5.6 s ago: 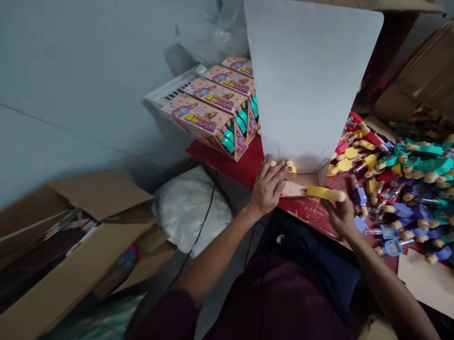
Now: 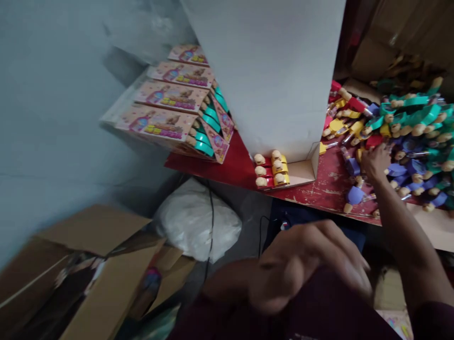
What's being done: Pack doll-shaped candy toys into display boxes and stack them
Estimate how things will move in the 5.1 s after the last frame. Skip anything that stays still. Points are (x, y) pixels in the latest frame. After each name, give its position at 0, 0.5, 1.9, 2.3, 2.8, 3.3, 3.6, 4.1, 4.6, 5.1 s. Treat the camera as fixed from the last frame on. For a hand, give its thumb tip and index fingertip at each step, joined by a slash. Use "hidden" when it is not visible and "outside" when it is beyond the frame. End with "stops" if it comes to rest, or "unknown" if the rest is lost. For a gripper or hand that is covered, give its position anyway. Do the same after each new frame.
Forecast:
red doll candy toy: (374, 142) (346, 183) (294, 161) (293, 160) (299, 156) stops
red doll candy toy: hidden hidden (379, 156) (379, 156) (379, 156) (379, 156) (385, 159) (306, 175) (303, 169) (302, 168)
left hand: (323, 246)/(355, 247) (353, 189)/(348, 187) (278, 174)/(282, 157) (279, 175)/(284, 157) (298, 158)/(302, 151) (294, 160)/(300, 148) (288, 166)/(299, 147) (287, 169)/(298, 155) (292, 172)/(305, 159) (296, 172)/(310, 163)
right hand: (366, 150)/(376, 147) (349, 207)/(344, 203) (299, 164)/(295, 159) (297, 164)/(296, 158) (362, 150)/(360, 149) unknown

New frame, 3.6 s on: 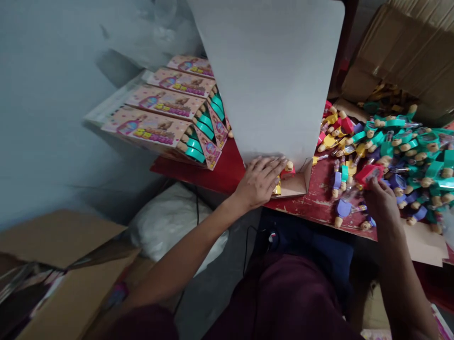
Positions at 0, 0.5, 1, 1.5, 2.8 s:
red doll candy toy: (369, 175) (295, 187) (294, 181) stops
green doll candy toy: hidden hidden hidden (389, 151) (293, 202)
left hand: (278, 179)/(289, 161) (277, 181)/(288, 168) (281, 184)/(294, 173) (285, 185)/(299, 176) (282, 187)/(293, 175)
right hand: (365, 177)/(362, 177) (298, 189)/(295, 182) (291, 187)/(291, 177) (382, 164)/(390, 162) (300, 204)/(290, 198)

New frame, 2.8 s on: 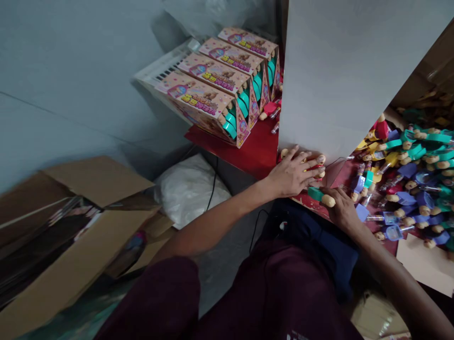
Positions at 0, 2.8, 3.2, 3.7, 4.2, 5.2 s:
green doll candy toy: (319, 196) (315, 186) stops
purple doll candy toy: (362, 213) (330, 173) (330, 174) (330, 172) (328, 172) (332, 168)
left hand: (312, 180)/(325, 170) (352, 235)/(350, 228) (324, 178)/(328, 165) (323, 179)/(327, 166) (324, 180)/(327, 167) (348, 216)/(358, 209)
right hand: (326, 201)/(318, 192) (337, 176)/(333, 173) (338, 177)/(335, 175) (338, 177)/(334, 172) (336, 175)/(334, 168) (372, 226)/(368, 215)

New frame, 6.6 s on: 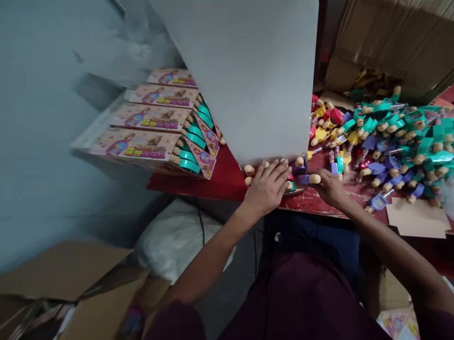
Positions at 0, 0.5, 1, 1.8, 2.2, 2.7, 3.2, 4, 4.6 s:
purple doll candy toy: (306, 179) (301, 174) stops
purple doll candy toy: (379, 202) (379, 202) (379, 202) (371, 204) (325, 191) (312, 190) (310, 183) (304, 183) (301, 181)
left hand: (287, 182)/(292, 167) (288, 183)/(292, 169) (289, 183)/(293, 171) (293, 183)/(298, 166) (305, 172)/(306, 167) (302, 170)/(304, 167) (299, 170)/(304, 167) (301, 174)/(304, 169) unknown
right hand: (311, 182)/(307, 177) (305, 179)/(302, 177) (295, 176)/(300, 171) (368, 205)/(367, 194) (317, 195)/(325, 185) (304, 191)/(314, 182) (303, 186)/(312, 180) (298, 189)/(304, 178) (322, 181)/(324, 164)

